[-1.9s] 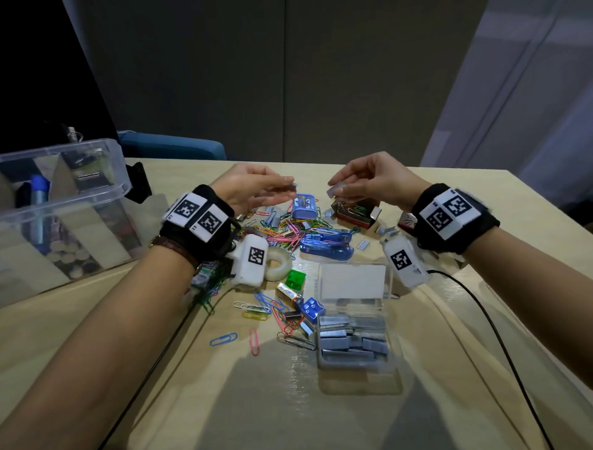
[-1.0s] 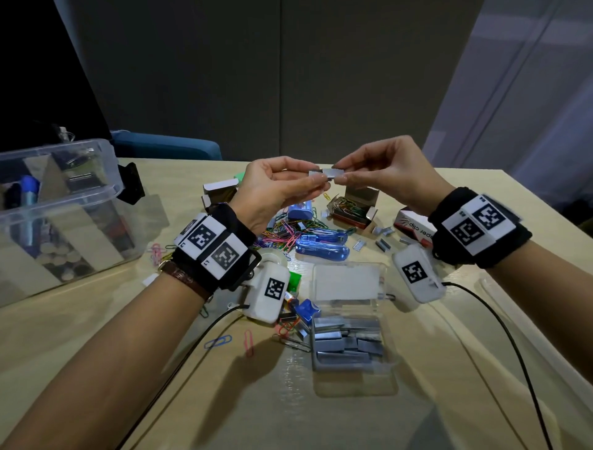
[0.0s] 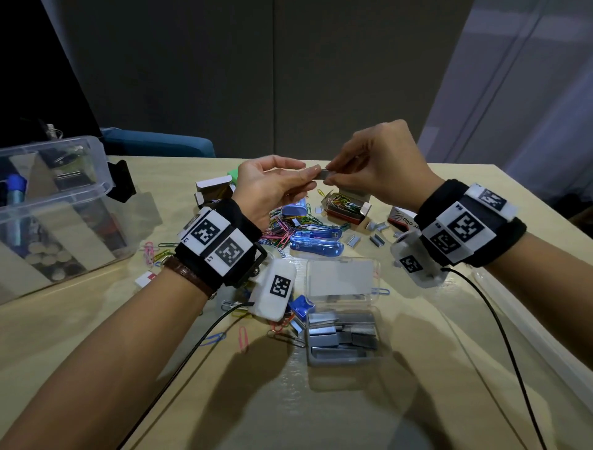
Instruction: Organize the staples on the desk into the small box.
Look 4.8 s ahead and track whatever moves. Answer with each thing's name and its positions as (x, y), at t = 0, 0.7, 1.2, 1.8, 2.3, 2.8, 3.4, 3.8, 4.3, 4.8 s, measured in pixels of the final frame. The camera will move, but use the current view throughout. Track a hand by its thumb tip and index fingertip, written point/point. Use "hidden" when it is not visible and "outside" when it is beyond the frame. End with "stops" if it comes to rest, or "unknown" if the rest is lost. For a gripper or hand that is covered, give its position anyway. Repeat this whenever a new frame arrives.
silver staple strip: (322, 174) (329, 200) (328, 327) (317, 325) stops
silver staple strip: (324, 174) (330, 200) (329, 327) (318, 325) stops
silver staple strip: hidden hidden hidden hidden hidden hidden hidden (254, 204) (302, 208) (320, 210)
silver staple strip: hidden hidden hidden hidden hidden (382, 227) (378, 228) (355, 242) (352, 235) (337, 204)
left hand: (316, 169)/(304, 166) (317, 210)/(307, 217) (317, 257)/(315, 264) (317, 256)/(318, 266) (322, 219)/(313, 248) (247, 205)/(246, 205) (248, 233)/(258, 227) (258, 200)/(255, 202) (304, 198)/(301, 210) (318, 193)/(314, 210)
right hand: (322, 175)/(326, 166) (342, 198)/(341, 198) (337, 327)/(337, 325) (325, 324)/(329, 328) (326, 293)/(344, 286) (405, 233)/(402, 231) (380, 226)/(383, 229) (363, 240)/(361, 235) (358, 237)/(363, 234) (331, 211)/(333, 207)

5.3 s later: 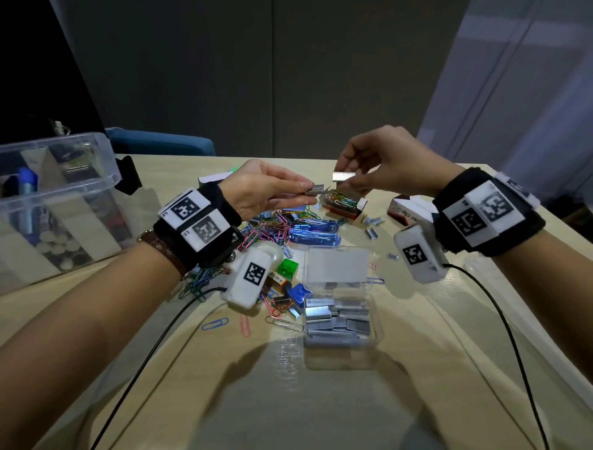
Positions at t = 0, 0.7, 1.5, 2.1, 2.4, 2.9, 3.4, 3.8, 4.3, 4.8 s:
silver staple strip: (315, 189) (318, 180) (324, 178) (324, 171) (327, 176) (328, 206) (346, 296) (347, 304) (347, 313) hidden
silver staple strip: (343, 176) (332, 175) (328, 179) (327, 171) (330, 175) (330, 203) (347, 294) (348, 302) (348, 311) hidden
left hand: (304, 188)/(311, 186) (309, 176)/(309, 173) (316, 168)/(314, 165) (311, 164)/(314, 165) (316, 170)/(306, 161) (322, 195)/(310, 187) (316, 256)/(314, 255) (315, 256)/(316, 258) (317, 257)/(319, 260) (312, 210)/(306, 221)
right hand: (344, 186)/(339, 171) (336, 180)/(334, 165) (330, 187)/(331, 173) (330, 178)/(329, 161) (329, 180)/(329, 163) (333, 204)/(334, 196) (356, 301)/(348, 293) (360, 295)/(356, 300) (342, 316)/(352, 299) (360, 218)/(374, 209)

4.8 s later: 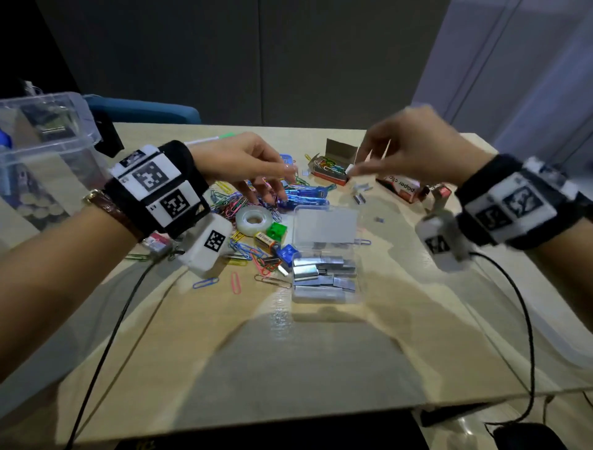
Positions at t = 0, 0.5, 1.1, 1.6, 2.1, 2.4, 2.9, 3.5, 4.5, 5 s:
silver staple strip: hidden hidden hidden (245, 161) (224, 144) (193, 129) (174, 113) (233, 114) (295, 130) (299, 127)
silver staple strip: hidden hidden hidden hidden hidden hidden (222, 181) (271, 159) (303, 122) (301, 126)
left hand: (299, 169)/(294, 183) (230, 168)/(231, 170) (266, 176)/(255, 171) (239, 164)/(239, 161) (228, 136)/(223, 133) (200, 115)/(197, 113) (180, 96)/(175, 93) (226, 102)/(226, 102) (289, 122)/(290, 121) (287, 118)/(289, 118)
right hand: (347, 176)/(361, 168) (372, 192)/(365, 181) (356, 198)/(352, 184) (353, 199)/(358, 198) (318, 160)/(320, 165) (268, 154)/(294, 150) (223, 184)/(210, 176) (267, 164)/(269, 158) (305, 127)/(307, 106) (309, 133)/(307, 113)

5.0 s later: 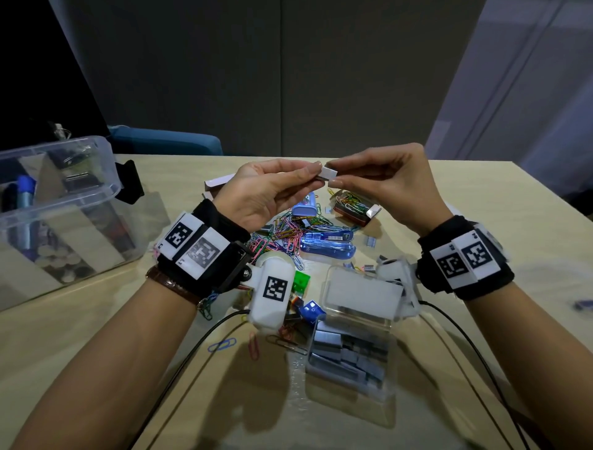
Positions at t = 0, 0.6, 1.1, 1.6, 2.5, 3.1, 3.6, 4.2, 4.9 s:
silver staple strip: (325, 174) (325, 179) (330, 170) (339, 220) (330, 354) (331, 352) (331, 352) hidden hidden
silver staple strip: (328, 173) (327, 177) (332, 169) (340, 219) (331, 354) (332, 352) (332, 352) hidden hidden
left hand: (313, 167)/(315, 166) (314, 175)/(315, 170) (321, 170)/(312, 158) (331, 222)/(322, 216) (329, 289)/(316, 310) (322, 327)/(314, 316) (331, 322)/(310, 312) (237, 241)/(234, 233) (267, 238)/(272, 227)
right hand: (337, 183)/(334, 161) (333, 185)/(327, 166) (331, 171)/(328, 159) (346, 224)/(350, 218) (328, 360)/(336, 355) (333, 388)/(360, 359) (341, 371)/(363, 345) (395, 263)/(390, 251) (331, 227)/(328, 223)

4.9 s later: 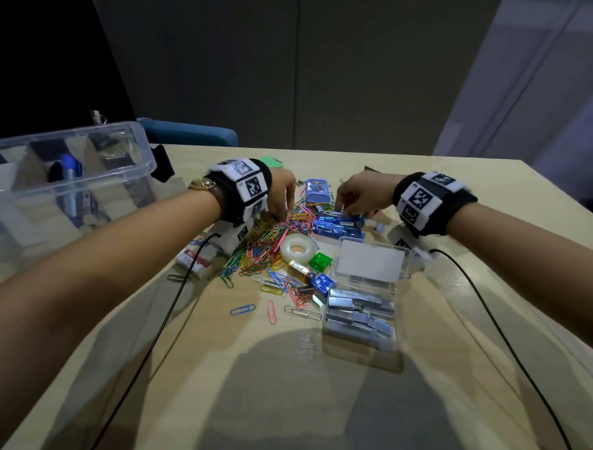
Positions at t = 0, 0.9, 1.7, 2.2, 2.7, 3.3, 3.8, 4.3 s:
short silver staple strip: hidden (235, 152) (200, 131) (222, 137) (267, 152) (281, 149) (284, 147) (291, 145)
short silver staple strip: hidden hidden (275, 183) (279, 185) (293, 145) (291, 144) (287, 146) (293, 144)
left hand: (284, 220)/(288, 211) (241, 140)/(241, 144) (202, 122)/(200, 121) (224, 128)/(220, 130) (266, 146)/(269, 150) (277, 147)/(277, 151) (279, 142)/(280, 146) (284, 145)/(284, 143)
right hand: (344, 213)/(341, 209) (320, 213)/(314, 210) (281, 187)/(269, 184) (283, 188)/(284, 181) (298, 153)/(301, 151) (294, 153)/(301, 139) (292, 153)/(287, 129) (295, 152)/(290, 120)

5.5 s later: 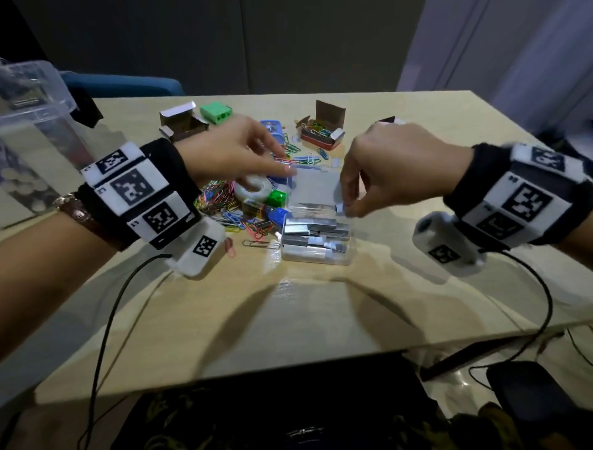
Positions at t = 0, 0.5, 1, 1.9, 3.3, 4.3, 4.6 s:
short silver staple strip: (341, 209) (328, 234) (320, 238) (317, 232) hidden hidden hidden
short silver staple strip: (342, 209) (329, 234) (321, 238) (317, 232) hidden hidden hidden
left hand: (298, 166)/(289, 157) (295, 223)/(300, 199) (294, 223)/(297, 206) (302, 170)/(284, 193) (289, 143)/(287, 137) (202, 70)/(205, 70) (177, 71)/(175, 64)
right hand: (344, 210)/(348, 202) (325, 225)/(331, 219) (321, 227)/(323, 223) (310, 202)/(336, 181) (317, 170)/(312, 168) (324, 117)/(319, 121) (287, 131)/(278, 118)

